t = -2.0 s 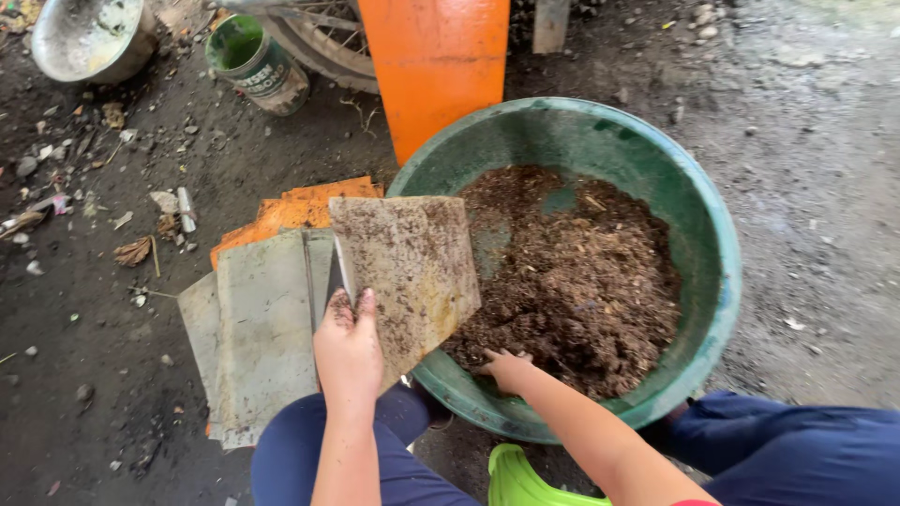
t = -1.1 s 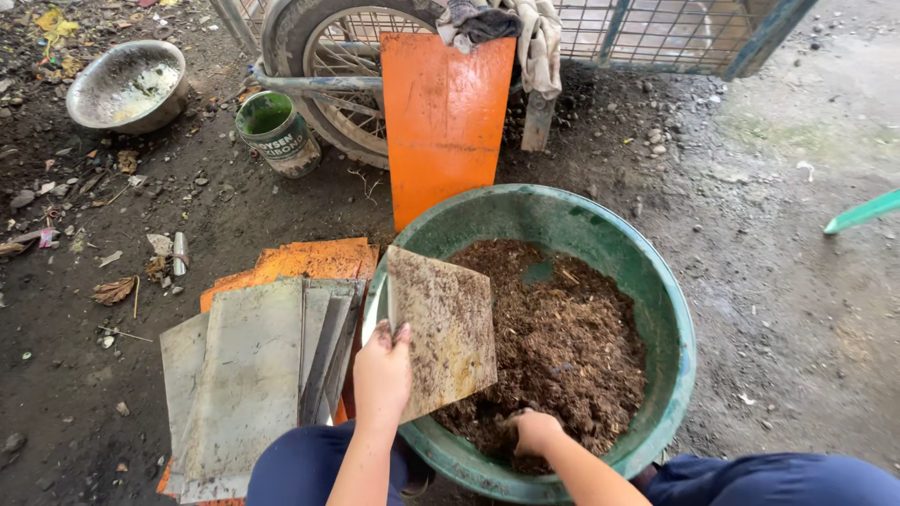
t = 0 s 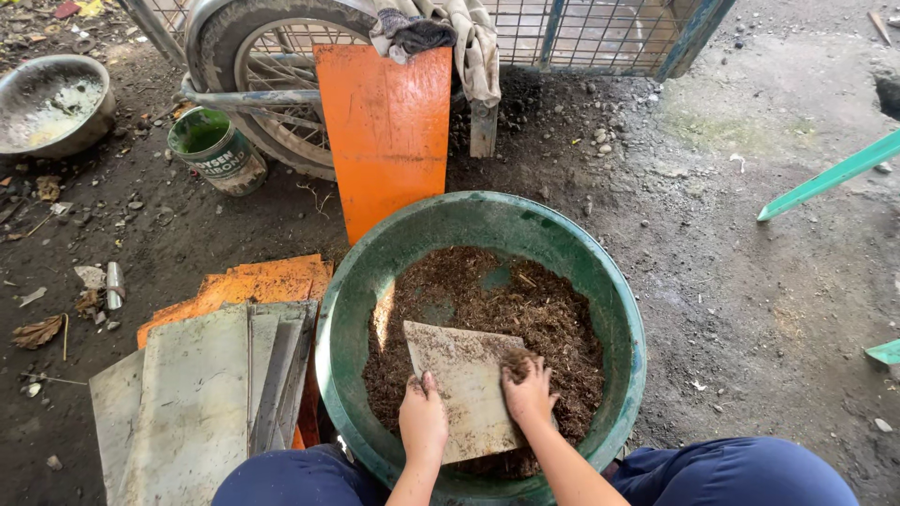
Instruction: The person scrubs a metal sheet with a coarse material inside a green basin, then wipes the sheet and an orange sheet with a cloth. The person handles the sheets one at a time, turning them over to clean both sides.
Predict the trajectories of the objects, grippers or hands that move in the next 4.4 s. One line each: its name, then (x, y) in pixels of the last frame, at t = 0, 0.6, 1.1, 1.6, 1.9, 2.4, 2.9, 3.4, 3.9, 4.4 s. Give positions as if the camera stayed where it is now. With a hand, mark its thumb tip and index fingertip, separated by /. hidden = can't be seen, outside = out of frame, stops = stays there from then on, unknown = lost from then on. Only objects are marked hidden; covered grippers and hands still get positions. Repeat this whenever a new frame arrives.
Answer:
left hand: (425, 370)/(414, 374) (427, 362)/(426, 373) (428, 359)/(418, 364) (423, 373)/(428, 380) (441, 395)/(426, 388) (412, 378)/(413, 377) (421, 419)/(414, 385) (415, 389)/(412, 380) (414, 368)/(413, 363) (396, 373)/(429, 365)
right hand: (500, 366)/(525, 356) (493, 385)/(513, 366) (465, 396)/(470, 362) (439, 390)/(442, 361) (496, 348)/(500, 332) (507, 380)/(518, 359) (490, 327)/(493, 313) (529, 386)/(541, 371) (429, 314)/(430, 305) (434, 419)/(432, 389)

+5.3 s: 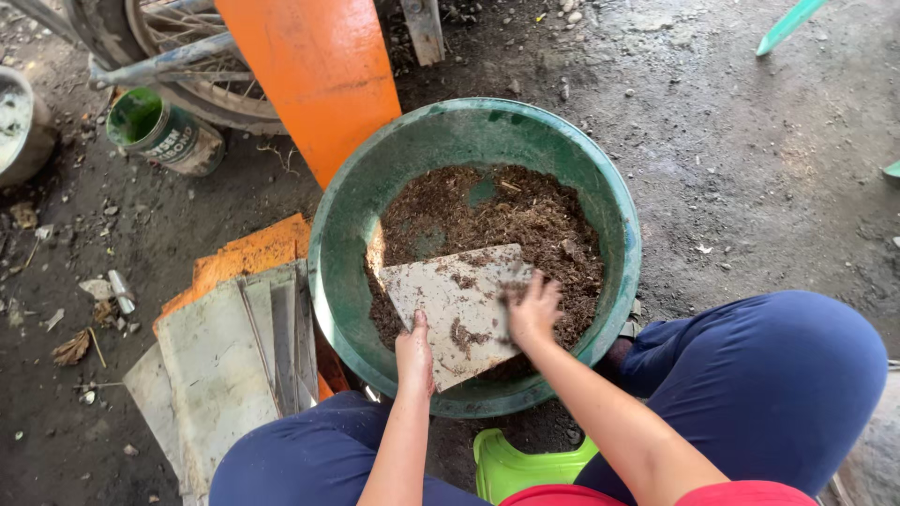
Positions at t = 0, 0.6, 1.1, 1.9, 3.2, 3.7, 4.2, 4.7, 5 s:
grey rectangular metal sheet: (458, 312) (413, 322) (340, 280) (396, 279) (475, 318) (469, 320) (457, 336) (450, 322) (463, 309)
left hand: (420, 314)/(427, 322) (367, 343)/(370, 335) (263, 317)/(273, 316) (354, 311)/(355, 298) (431, 306)/(443, 302) (405, 309)/(428, 316) (413, 335)/(417, 339) (386, 310)/(412, 314) (378, 305)/(420, 302)
right hand: (507, 293)/(536, 270) (478, 240)/(475, 222) (521, 350)/(503, 319) (438, 261)/(454, 241) (409, 274)/(412, 226) (431, 299)/(428, 263) (505, 257)/(509, 243) (461, 284)/(461, 266) (420, 343)/(421, 308)

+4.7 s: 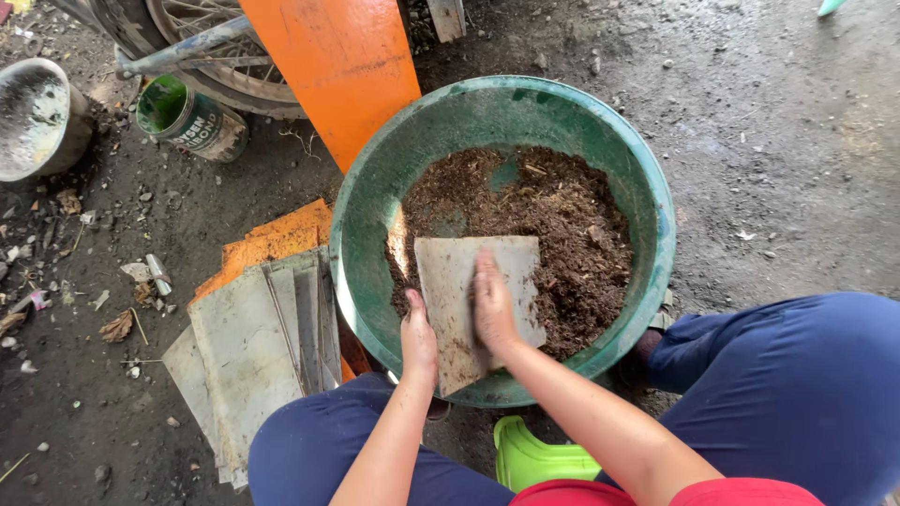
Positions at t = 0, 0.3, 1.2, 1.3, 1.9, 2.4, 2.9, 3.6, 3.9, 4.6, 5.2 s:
grey rectangular metal sheet: (471, 306) (484, 293) (454, 301) (419, 312) (111, 330) (238, 356) stops
large green plastic basin: (502, 240) (502, 240) (502, 240) (502, 240) (502, 240) (502, 240) (502, 240) (502, 240) (502, 240) (494, 247) (671, 116)
left hand: (406, 294)/(433, 298) (399, 290)/(441, 286) (426, 316)/(428, 303) (385, 338)/(386, 324) (69, 436)/(61, 420) (199, 445)/(187, 447) (265, 235)/(219, 199) (553, 298)/(534, 272) (470, 246)/(453, 239) (392, 346)/(391, 363) (536, 190)/(525, 201)
right hand: (482, 269)/(482, 250) (440, 328)/(441, 293) (490, 293)/(487, 259) (518, 260)/(517, 231) (535, 287)/(533, 267) (542, 286)/(545, 269) (569, 167)/(572, 135) (534, 251)/(519, 265) (567, 195)/(536, 184) (634, 234)/(662, 233) (830, 176)/(867, 164)

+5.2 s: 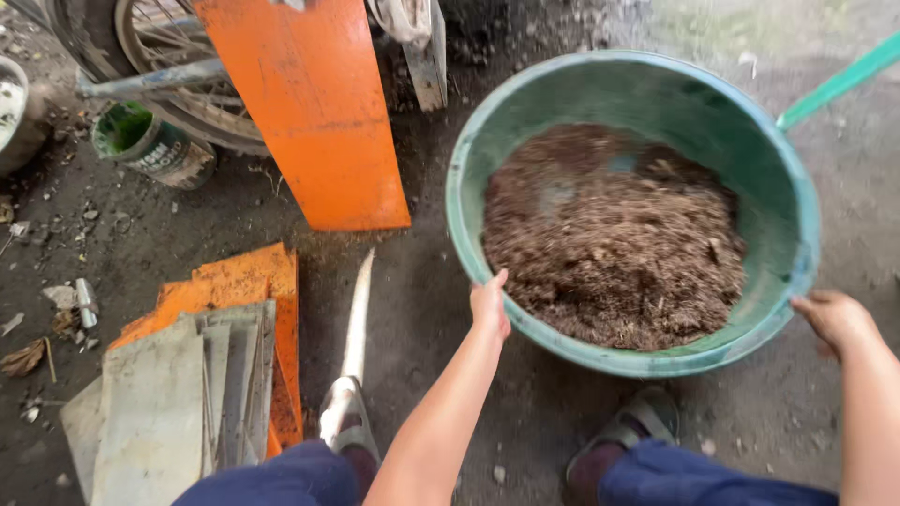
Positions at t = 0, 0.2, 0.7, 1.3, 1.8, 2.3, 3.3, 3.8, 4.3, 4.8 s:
large green plastic basin: (633, 214) (687, 175) (695, 182) (686, 166) stops
bundle of beige and blue-grey rags: (394, 18) (394, 18) outside outside outside (462, 188) (431, 335) (468, 318) (305, 313) (240, 330)
left hand: (499, 266)/(488, 273) (513, 191)/(479, 177) (442, 27)/(414, 12) (377, 3)/outside outside (418, 238)/(392, 222) (351, 296)/(396, 273) (412, 350)/(396, 317) (262, 287)/(274, 276) (193, 305)/(211, 300)
right hand: (773, 290)/(806, 282) (718, 306)/(762, 310) (690, 308)/(754, 340) (549, 241)/(571, 201) (525, 240)/(542, 213) (486, 227)/(491, 204) (448, 326)/(428, 324) (470, 284)/(475, 276) outside outside

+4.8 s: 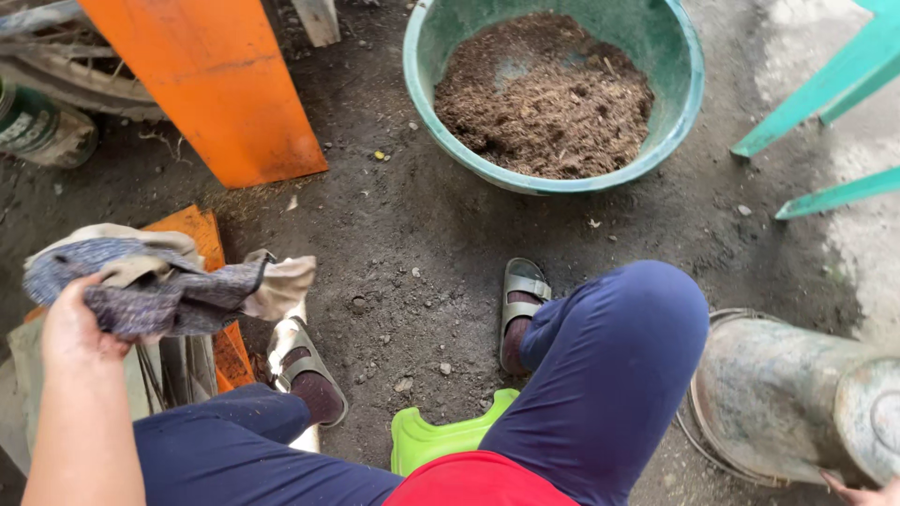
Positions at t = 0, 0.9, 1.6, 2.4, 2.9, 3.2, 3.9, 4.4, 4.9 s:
grey rectangular metal sheet: (31, 372) (31, 372) (31, 372) (31, 372) (31, 372) (31, 372) (31, 372) (31, 372) (81, 408)
bundle of beige and blue-grey rags: (155, 284) (152, 221) (248, 189) (94, 214) (21, 279) (14, 280) (387, 165) (388, 231) (391, 237)
weathered metal bucket: (802, 403) (781, 357) (735, 364) (644, 80) (345, 129) (387, 255) (357, 318) stops
left hand: (94, 262)/(114, 258) (99, 229)/(112, 211) (197, 185)/(184, 148) (59, 221)/(10, 202) outside outside (334, 259)/(291, 175) (94, 461)/(79, 501) (131, 469)/(150, 479)
right hand: (848, 448)/(861, 453) (858, 374)/(869, 385) (802, 375)/(808, 388) (497, 210)/(481, 194) (457, 161)/(438, 150) (448, 251)/(436, 258) (392, 187)/(398, 134) (365, 293)/(352, 238) (369, 287)/(357, 233)

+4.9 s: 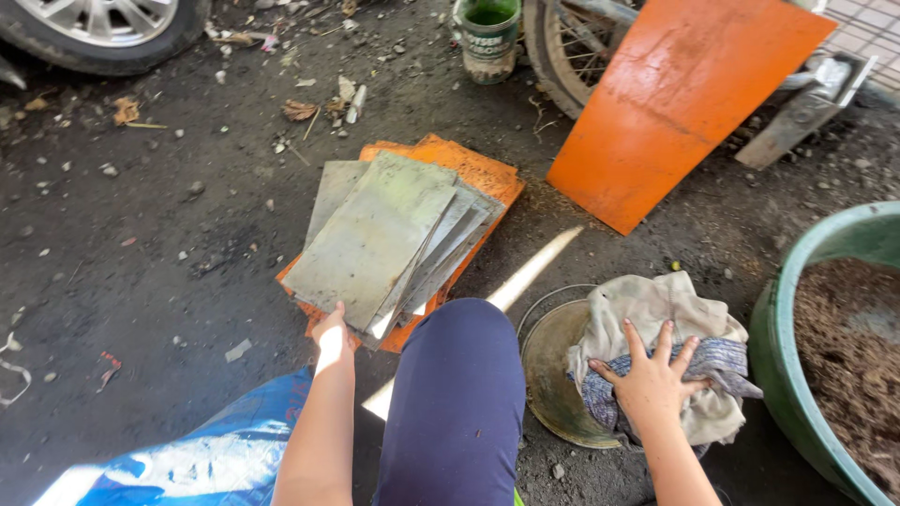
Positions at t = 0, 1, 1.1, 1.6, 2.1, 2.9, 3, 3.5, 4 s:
grey rectangular metal sheet: (373, 239) (387, 231) (376, 214) (675, 305) (624, 369) (635, 357) (635, 354) (659, 372) (641, 381)
bundle of beige and blue-grey rags: (661, 358) (645, 360) (650, 355) outside (714, 372) (666, 343) (653, 339) (899, 387) (673, 368)
left hand: (339, 292)/(337, 307) (291, 240)/(283, 247) (275, 214)/(267, 221) (485, 231)/(483, 232) (530, 343)/(526, 335) (523, 349)/(514, 335) (517, 348)/(508, 333) (532, 338)/(528, 326) (527, 324)/(515, 304)
right hand: (591, 365)/(627, 321) (595, 378)/(623, 330) (614, 378)/(634, 341) outside (707, 360)/(751, 322) (622, 338)/(655, 318) (608, 338)/(634, 320) outside (734, 404)/(765, 372)

